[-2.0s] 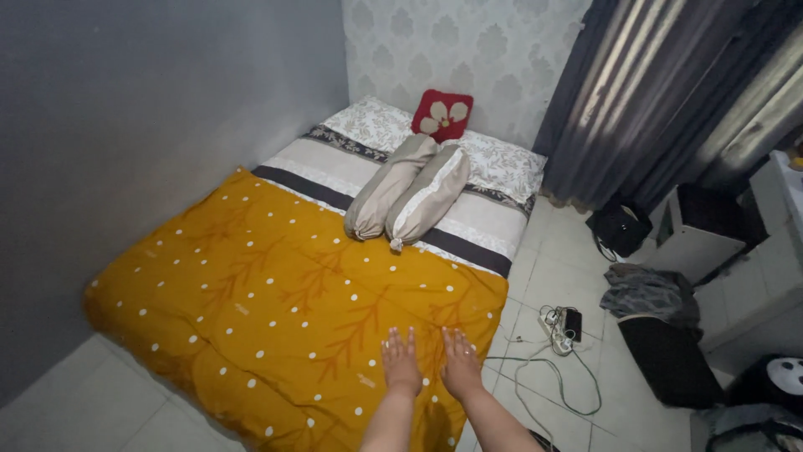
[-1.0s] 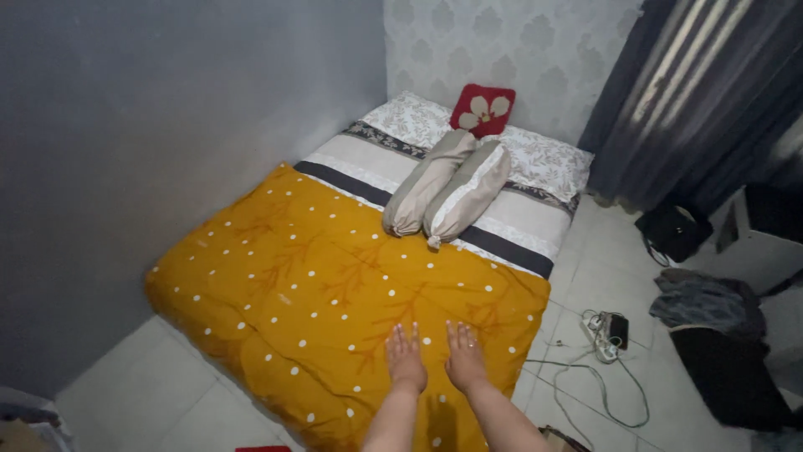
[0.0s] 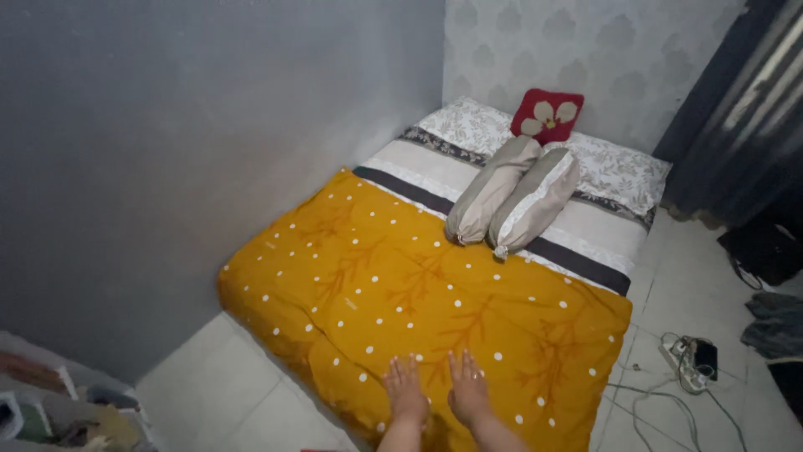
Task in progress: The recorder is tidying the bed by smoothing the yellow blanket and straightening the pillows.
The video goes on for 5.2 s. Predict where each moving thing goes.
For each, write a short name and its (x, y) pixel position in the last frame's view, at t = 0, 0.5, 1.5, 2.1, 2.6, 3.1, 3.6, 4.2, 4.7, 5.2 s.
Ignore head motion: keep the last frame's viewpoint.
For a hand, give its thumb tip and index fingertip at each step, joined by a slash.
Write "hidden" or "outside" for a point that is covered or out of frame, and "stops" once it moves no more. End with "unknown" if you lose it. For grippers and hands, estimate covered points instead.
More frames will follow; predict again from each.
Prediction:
left hand: (419, 391)/(409, 349) (425, 392)/(418, 346) (521, 373)/(513, 327) (539, 387)/(530, 344) (539, 389)/(530, 347) (509, 393)/(501, 348) (480, 388)/(477, 343) (458, 392)/(455, 348) (459, 400)/(460, 356) (514, 420)/(510, 373)
right hand: (455, 390)/(454, 348) (467, 385)/(467, 343) (558, 370)/(566, 331) (576, 385)/(582, 346) (577, 390)/(582, 349) (549, 390)/(553, 350) (522, 390)/(528, 350) (501, 392)/(504, 352) (500, 398)/(509, 361) (560, 420)/(566, 382)

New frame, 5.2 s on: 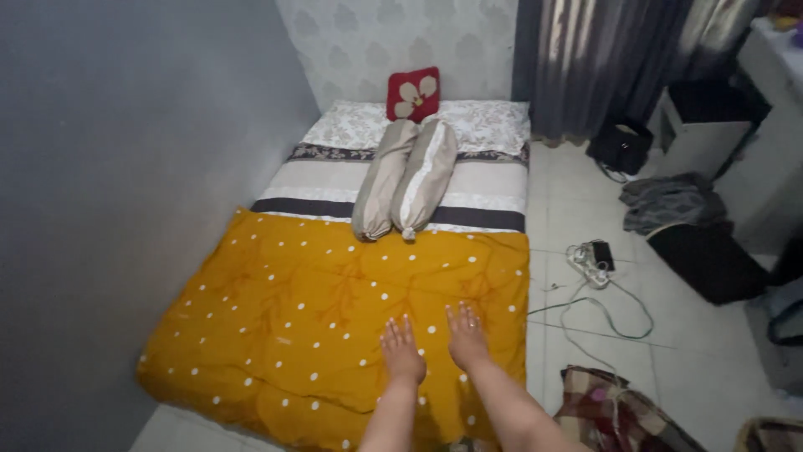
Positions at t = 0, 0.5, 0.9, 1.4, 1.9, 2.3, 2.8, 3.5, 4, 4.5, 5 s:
left hand: (418, 353)/(403, 316) (459, 339)/(442, 297) (463, 340)/(447, 307) (467, 370)/(449, 333) (458, 384)/(442, 344) (462, 388)/(439, 345) (451, 383)/(434, 344) (452, 377)/(435, 338) (458, 372)/(443, 333) (446, 373)/(428, 337) (426, 381)/(410, 344)
right hand: (456, 337)/(451, 304) (498, 320)/(492, 286) (504, 325)/(495, 294) (501, 352)/(495, 313) (503, 367)/(487, 331) (499, 367)/(485, 330) (494, 366)/(484, 330) (496, 357)/(485, 322) (503, 349)/(491, 315) (486, 348)/(474, 314) (469, 351)/(454, 320)

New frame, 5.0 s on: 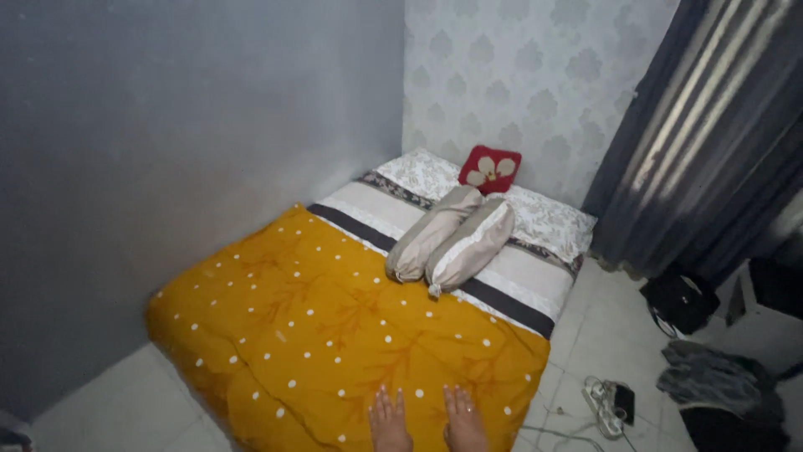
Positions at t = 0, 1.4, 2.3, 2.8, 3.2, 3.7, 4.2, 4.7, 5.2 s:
left hand: (397, 434)/(397, 390) (384, 417)/(382, 377) (403, 421)/(405, 380) (422, 426)/(420, 380) (411, 400)/(414, 379) (415, 418)/(411, 380) (412, 405)/(414, 378) (402, 409)/(398, 377) (392, 414)/(388, 375)
right hand: (451, 426)/(447, 387) (424, 427)/(428, 387) (450, 423)/(452, 384) (464, 425)/(465, 386) (459, 434)/(453, 395) (452, 431)/(450, 391) (451, 433)/(451, 395) (435, 427)/(431, 387) (430, 421)/(431, 381)

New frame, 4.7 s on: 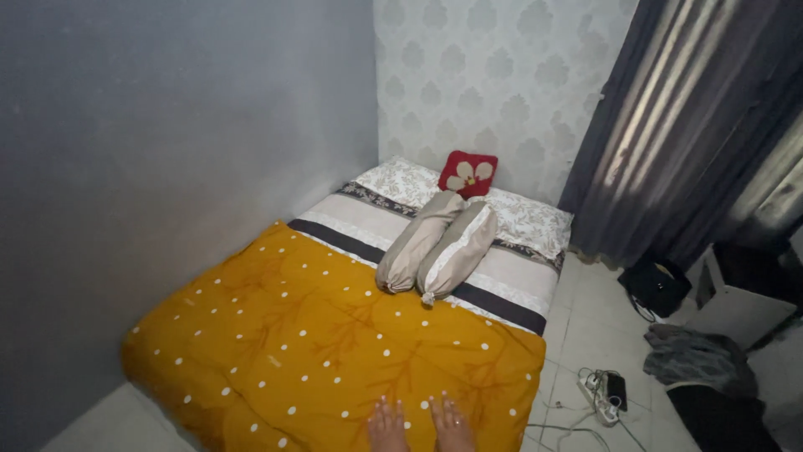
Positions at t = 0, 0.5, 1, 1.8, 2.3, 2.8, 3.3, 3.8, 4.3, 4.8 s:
left hand: (405, 423)/(397, 390) (394, 429)/(387, 389) (390, 423)/(383, 391) (419, 450)/(414, 407) outside/(460, 411) outside/(440, 442) outside outside outside outside
right hand: (438, 437)/(431, 396) (435, 431)/(431, 391) (432, 440)/(431, 400) (466, 450)/(467, 409) outside/(519, 419) outside/(503, 436) outside/(441, 440) outside outside outside

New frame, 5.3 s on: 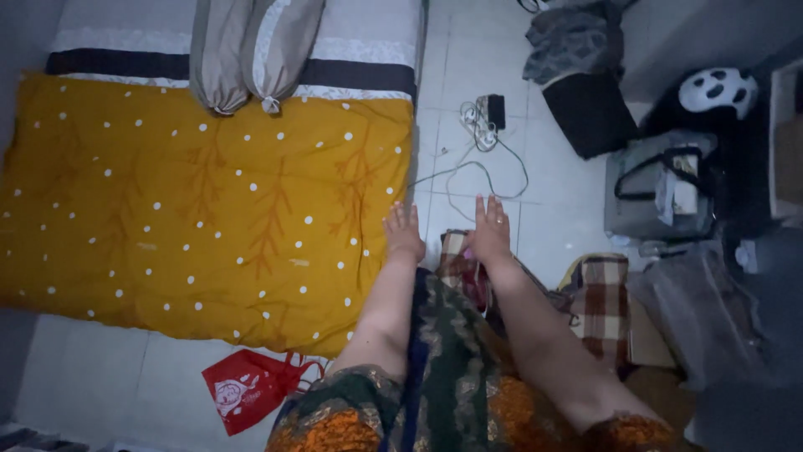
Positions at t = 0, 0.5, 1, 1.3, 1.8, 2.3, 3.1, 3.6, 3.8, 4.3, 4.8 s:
left hand: (418, 239)/(412, 203) (415, 143)/(407, 110) (418, 71)/(398, 41) (422, 18)/outside outside outside outside outside outside outside outside
right hand: (470, 231)/(481, 192) (462, 121)/(466, 83) (467, 22)/outside outside outside outside outside outside outside outside outside

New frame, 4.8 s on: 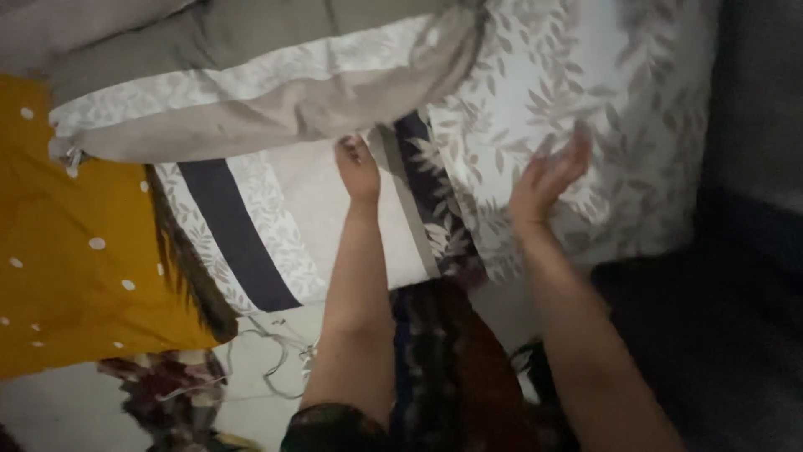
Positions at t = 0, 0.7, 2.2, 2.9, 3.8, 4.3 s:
beige bolster with white stripe: (270, 82) (246, 22) outside stops
left hand: (360, 136)/(353, 137) (313, 118)/(287, 118) (379, 392)/(370, 347) (278, 336)/(250, 284) (268, 344)/(245, 289) (279, 342)/(259, 290)
right hand: (544, 148)/(577, 129) outside (448, 421)/(473, 381) (362, 358)/(383, 315) (348, 345)/(368, 311) (350, 354)/(366, 319)

